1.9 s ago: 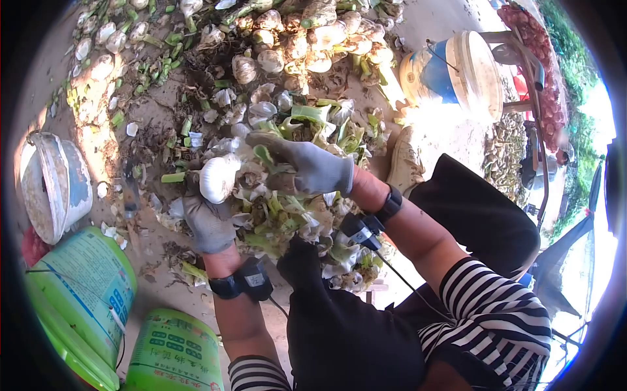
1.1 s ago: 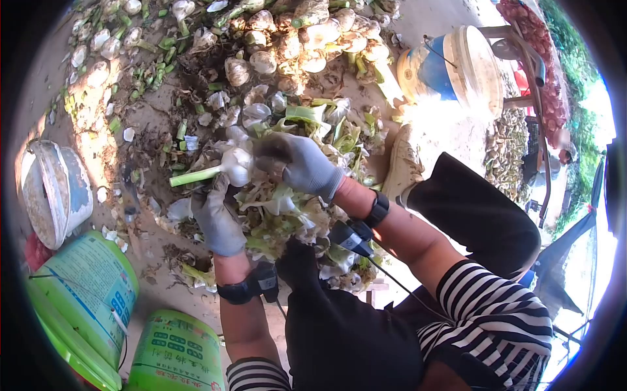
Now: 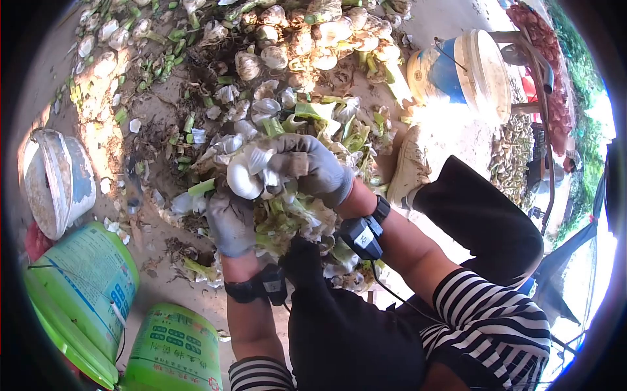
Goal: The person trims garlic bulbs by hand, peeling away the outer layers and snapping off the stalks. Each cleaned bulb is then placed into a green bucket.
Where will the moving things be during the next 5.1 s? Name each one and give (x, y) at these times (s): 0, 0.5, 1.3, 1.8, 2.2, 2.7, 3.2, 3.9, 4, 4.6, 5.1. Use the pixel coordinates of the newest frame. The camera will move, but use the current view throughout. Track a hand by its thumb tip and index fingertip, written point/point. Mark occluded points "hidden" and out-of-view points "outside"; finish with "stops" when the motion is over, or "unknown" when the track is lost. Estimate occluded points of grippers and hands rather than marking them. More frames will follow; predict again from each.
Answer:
large garlic bulb with green stalk: (245, 176) (200, 184) hidden hidden hidden hidden hidden hidden hidden hidden hidden
small garlic bulb with green stalk: (274, 57) (274, 57) (260, 160) (271, 170) (256, 162) (241, 161) (258, 173) (254, 181) (251, 167) (250, 173) (271, 155)
left hand: (223, 179)/(230, 158) (175, 214)/(169, 177) (254, 157)/(251, 137) (273, 182)/(265, 159) (246, 171)/(252, 155) (230, 159)/(241, 147) (235, 171)/(238, 156) (232, 178)/(232, 157) (224, 171)/(231, 153) (224, 182)/(226, 159) (246, 165)/(251, 140)
right hand: (270, 161)/(259, 159) (274, 163)/(264, 150) (278, 142)/(267, 131) (288, 155)/(283, 156) (300, 160)/(290, 155) (311, 221)/(289, 220) (283, 176)/(286, 171) (271, 187)/(272, 179) (299, 181)/(287, 177) (284, 147)/(295, 152) (277, 175)/(272, 141)

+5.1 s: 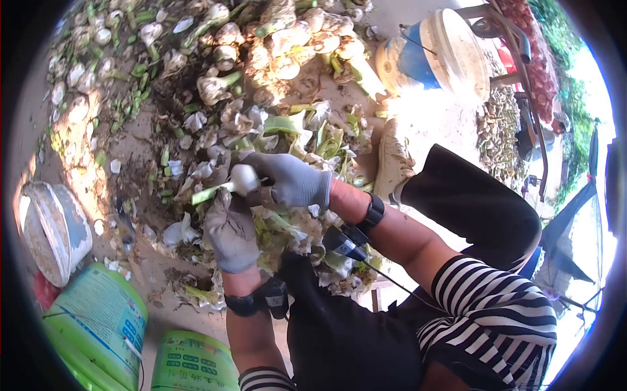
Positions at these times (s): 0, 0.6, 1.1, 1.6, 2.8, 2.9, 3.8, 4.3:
small garlic bulb with green stalk: (244, 179) (298, 147) hidden hidden hidden hidden hidden hidden
round garlic bulb with green stalk: (211, 90) (211, 90) (209, 79) (258, 159) (207, 183) (217, 187) (229, 195) (219, 192)
left hand: (218, 195)/(220, 169) (302, 173)/(284, 131) (215, 100)/(218, 73) (269, 170)/(249, 138) (178, 183)/(193, 169) (188, 183)/(195, 168) (207, 192)/(206, 176) (186, 193)/(193, 178)
right hand: (251, 199)/(241, 166) (296, 174)/(289, 121) (327, 107)/(313, 102) (266, 133)/(274, 147) (293, 173)/(280, 167) (275, 179)/(272, 169) (250, 186)/(251, 181) (254, 173)/(247, 157)

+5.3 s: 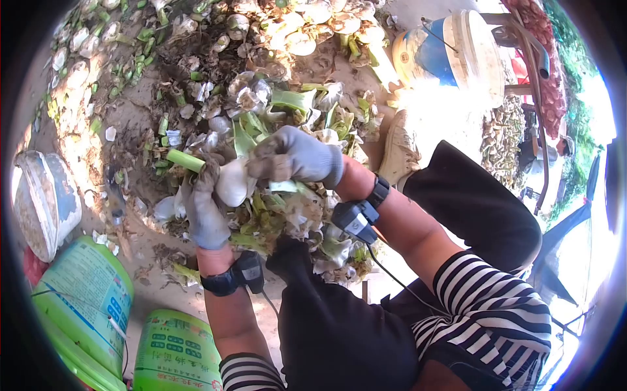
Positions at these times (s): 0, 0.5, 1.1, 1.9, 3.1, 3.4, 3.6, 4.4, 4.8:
round garlic bulb with green stalk: (232, 183) (228, 160) (191, 181) hidden hidden hidden hidden hidden hidden
large garlic bulb with thick stalk: (300, 43) (300, 43) (300, 43) (309, 42) (250, 170) (239, 173) (185, 170) (195, 175) (235, 158)
left hand: (204, 168)/(207, 152) (203, 179)/(197, 157) (170, 205)/(175, 172) (202, 147)/(206, 117) (230, 171)/(222, 150) (217, 164)/(228, 152) (166, 169)/(184, 154) (169, 180)/(180, 159) (214, 172)/(211, 160)
right hand: (253, 173)/(257, 175) (251, 163)/(256, 158) (266, 123)/(279, 129) (306, 66)/(306, 46) (296, 163)/(288, 168) (281, 191)/(274, 187) (294, 205)/(281, 193) (297, 155)/(276, 139) (239, 183)/(252, 162)

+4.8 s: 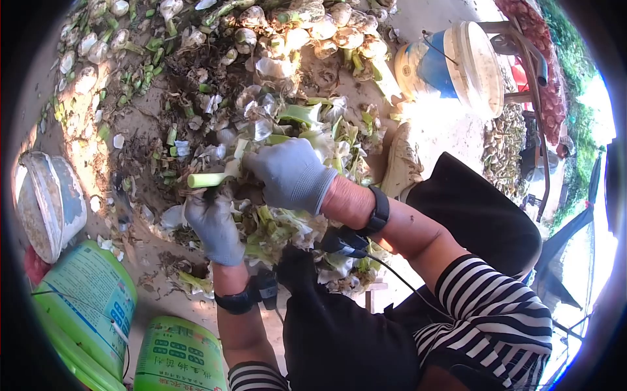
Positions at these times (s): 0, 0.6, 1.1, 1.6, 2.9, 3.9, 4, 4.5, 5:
large garlic bulb with thick stalk: (245, 170) (218, 198) (229, 201) (232, 212) (231, 198) (212, 201) (134, 234) hidden hidden
small garlic bulb with green stalk: hidden hidden hidden hidden hidden hidden hidden (288, 94) (269, 197)
left hand: (224, 183)/(221, 171) (183, 210)/(181, 184) (200, 199)/(204, 181) (200, 207)/(203, 188) (197, 230)/(192, 206) (172, 230)/(173, 200) (120, 277)/(108, 237) (212, 186)/(211, 148) (283, 202)/(277, 178)
right hand: (248, 194)/(261, 174) (271, 162)/(274, 154) (274, 206)/(254, 191) (257, 210)/(259, 197) (274, 168)/(268, 158) (248, 185)/(244, 169) (265, 149)/(264, 145) (290, 113)/(286, 92) (271, 174)/(272, 162)

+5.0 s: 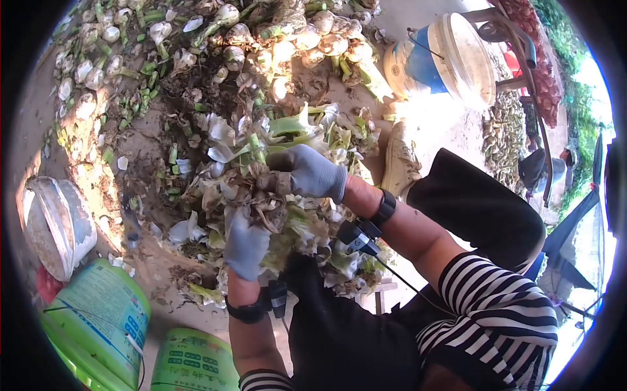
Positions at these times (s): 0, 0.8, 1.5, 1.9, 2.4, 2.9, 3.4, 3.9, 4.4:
small garlic bulb with green stalk: (266, 207) (242, 198) (210, 202) (235, 202) (233, 203) (228, 204) (211, 199) (219, 189) (222, 179)
left hand: (280, 210)/(273, 189) (237, 206)/(240, 185) (196, 204)/(202, 185) (222, 210)/(217, 195) (216, 213)/(212, 198) (206, 214)/(205, 199) (192, 213)/(200, 193) (206, 201)/(214, 184) (211, 196)/(221, 178)
right hand: (266, 185)/(268, 173) (274, 190)/(267, 186) (288, 183)/(274, 180) (257, 205)/(260, 195) (248, 212)/(259, 201) (258, 169)/(264, 173) (276, 171)/(266, 138) (257, 173)/(254, 169) (276, 160)/(264, 151)

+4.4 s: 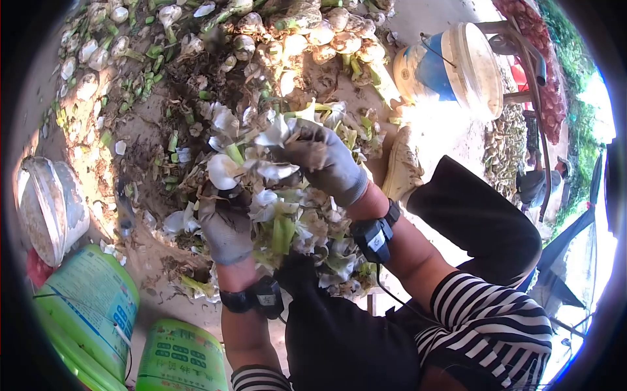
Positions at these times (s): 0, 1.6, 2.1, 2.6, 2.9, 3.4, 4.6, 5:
garlic bulb with thin stalk: hidden (371, 98) (275, 199) (260, 189) (264, 187) (232, 189) (244, 212) (250, 193)
left hand: (211, 188)/(222, 170) (293, 189)/(275, 150) (298, 211)/(270, 172) (247, 198)/(257, 178) (250, 194)/(253, 176) (205, 188)/(207, 171) (218, 215)/(216, 187) (218, 199)/(224, 181)
right hand: (283, 156)/(271, 145) (368, 102)/(360, 95) (281, 183)/(271, 162) (295, 181)/(286, 172) (305, 192)/(301, 189) (290, 217)/(286, 202) (259, 209)/(260, 190) (298, 217)/(287, 206)

